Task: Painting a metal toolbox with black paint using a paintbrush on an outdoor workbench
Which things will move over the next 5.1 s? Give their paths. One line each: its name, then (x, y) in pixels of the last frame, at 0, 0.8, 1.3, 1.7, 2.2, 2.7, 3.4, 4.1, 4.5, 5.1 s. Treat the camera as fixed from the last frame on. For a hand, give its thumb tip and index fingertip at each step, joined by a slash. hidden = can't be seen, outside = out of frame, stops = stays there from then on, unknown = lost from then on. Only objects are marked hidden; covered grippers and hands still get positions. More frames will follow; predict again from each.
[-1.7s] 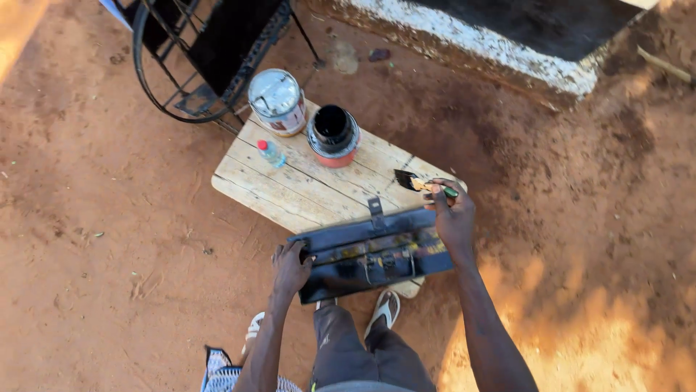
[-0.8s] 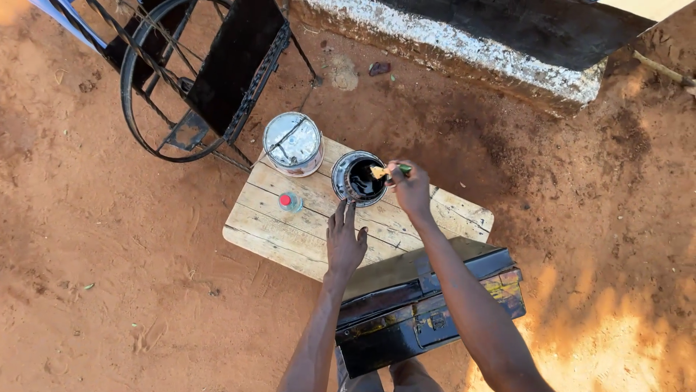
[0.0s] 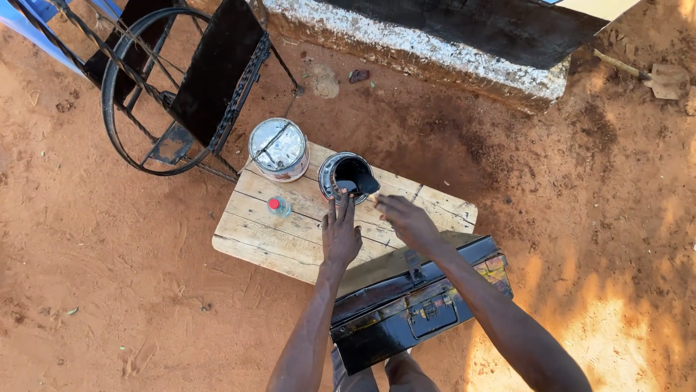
paintbrush with wooden, green-tipped handle: (375, 197) (512, 280) (451, 306) (497, 279) (529, 260) (495, 270) (497, 271) (546, 295) (448, 328) (450, 333)
left hand: (359, 228)/(353, 196) (390, 316)/(391, 279) (392, 324)/(393, 290) (390, 331)/(389, 301) (390, 333)/(386, 307) (390, 326)/(386, 299) (382, 326)/(379, 297) (365, 318)/(357, 295) (375, 345)/(366, 328) (386, 356)/(372, 337)
right hand: (383, 215)/(373, 203) (519, 284)/(517, 284) (458, 303)/(456, 302) (514, 283)/(506, 283) (547, 253)/(537, 269) (507, 260)/(501, 265) (515, 262)/(494, 274) (546, 297)/(542, 291) (455, 340)/(446, 324) (457, 344)/(456, 331)

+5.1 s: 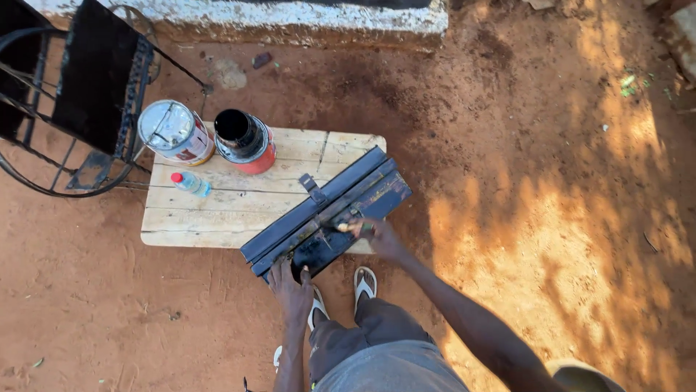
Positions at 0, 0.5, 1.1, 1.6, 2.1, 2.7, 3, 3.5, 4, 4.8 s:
paintbrush with wooden, green-tipped handle: (347, 228) (334, 223) (312, 252) (348, 212) (354, 193) (328, 189) (300, 219) (292, 253) (356, 223) (340, 238)
left hand: (303, 268)/(289, 257) (279, 282)/(266, 268) (278, 279)/(261, 268) (279, 283)/(264, 269) (279, 285)/(266, 269) (280, 284)/(266, 269) (276, 283)/(262, 271) (271, 281)/(258, 267) (278, 276)/(260, 267) (282, 277)/(266, 265)
right hand: (357, 236)/(349, 223) (341, 228)/(329, 223) (320, 256)/(314, 252) (359, 219)/(351, 222) (362, 193)/(354, 188) (328, 194)/(328, 190) (305, 211)/(301, 206) (298, 248)/(298, 239) (359, 230)/(355, 225) (350, 239)/(345, 236)

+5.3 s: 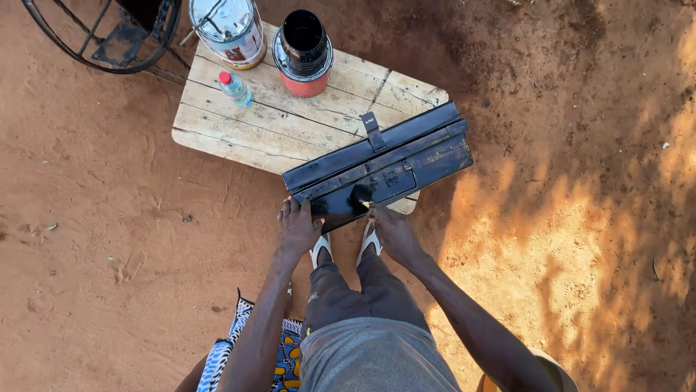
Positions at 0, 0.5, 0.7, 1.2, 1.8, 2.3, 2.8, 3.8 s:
paintbrush with wooden, green-tipped handle: (368, 204) (363, 198) (362, 200) (353, 199) (368, 201) (403, 182) (407, 178) (413, 191)
left hand: (320, 219)/(306, 199) (319, 224)/(306, 204) (320, 223)/(306, 205) (319, 227)/(307, 206) (321, 232)/(310, 204) stops
right hand: (374, 220)/(367, 209) (353, 223)/(356, 222) (350, 218)/(354, 221) (340, 214)/(341, 212) (356, 207)/(361, 197) (408, 180)/(404, 175) (420, 173)/(414, 169) (410, 189)/(406, 183)

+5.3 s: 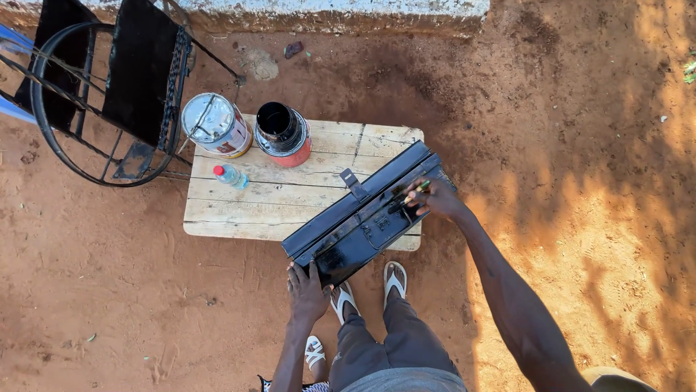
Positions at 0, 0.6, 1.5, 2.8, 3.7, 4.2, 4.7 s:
paintbrush with wooden, green-tipped handle: (412, 195) (403, 181) (422, 224) (393, 248) (374, 250) (397, 247) (388, 186)
left hand: (332, 285)/(311, 260) (329, 286)/(310, 262) (329, 287)/(310, 263) (331, 289)/(311, 264) (337, 284)/(316, 258) (334, 274)/(315, 257) (304, 259)/(292, 253)
right hand: (409, 192)/(407, 193) (399, 179)/(405, 173) (416, 222)/(422, 219) (403, 246)/(393, 245) (371, 256)/(369, 248) (397, 243)/(392, 242) (405, 171)/(400, 170)

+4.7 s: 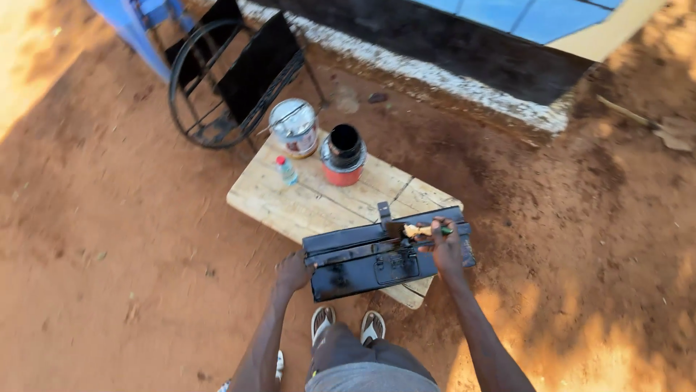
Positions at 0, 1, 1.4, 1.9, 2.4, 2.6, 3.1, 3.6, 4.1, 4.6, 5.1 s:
paintbrush with wooden, green-tipped handle: (415, 230) (348, 136) (347, 140) (370, 136) (441, 190) (470, 233) (481, 251) (460, 253) (400, 258) (480, 231) (442, 239)
left hand: (314, 264)/(306, 254) (340, 190)/(329, 171) (333, 198)/(319, 184) (341, 193)/(330, 183) (355, 216)/(346, 212) (360, 228)/(348, 224) (392, 280)/(378, 268) (363, 283)/(347, 272) (348, 295)/(331, 274) (346, 291)/(328, 270) (349, 290)/(330, 265)
right hand: (436, 222)/(431, 220) (348, 126)/(352, 129) (347, 130)/(350, 133) (390, 124)/(388, 132) (473, 179)/(465, 185) (497, 222)/(490, 225) (489, 256)/(486, 256) (477, 254)/(471, 253) (397, 260)/(398, 254) (474, 236)/(474, 231) (455, 242)/(452, 239)

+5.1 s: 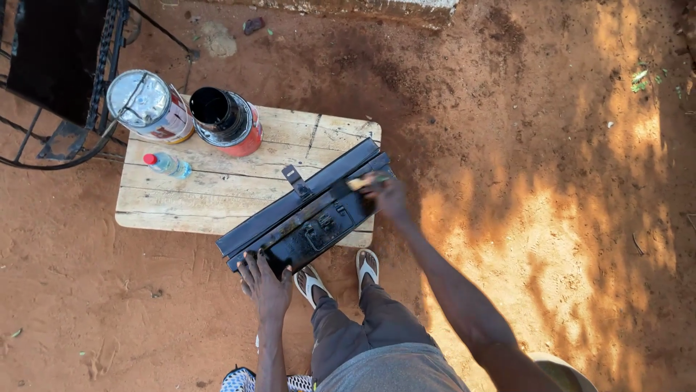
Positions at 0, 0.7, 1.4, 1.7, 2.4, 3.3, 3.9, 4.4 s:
paintbrush with wooden, green-tipped handle: (360, 183) (405, 189) (442, 187) (406, 201) (450, 180) (412, 207) (427, 184) (421, 150)
left hand: (288, 269)/(259, 253) (311, 260)/(284, 241) (328, 257)/(307, 234) (340, 247)/(319, 227) (351, 251)/(331, 233) (365, 241)/(344, 224) (354, 247)/(332, 229) (297, 232)/(272, 221)
right hand: (373, 181)/(369, 179) (424, 190)/(416, 193) (457, 179)/(452, 184) (421, 194)/(417, 193) (472, 178)/(466, 181) (414, 219)/(412, 219) (441, 188)/(437, 184) (453, 151)/(440, 151)

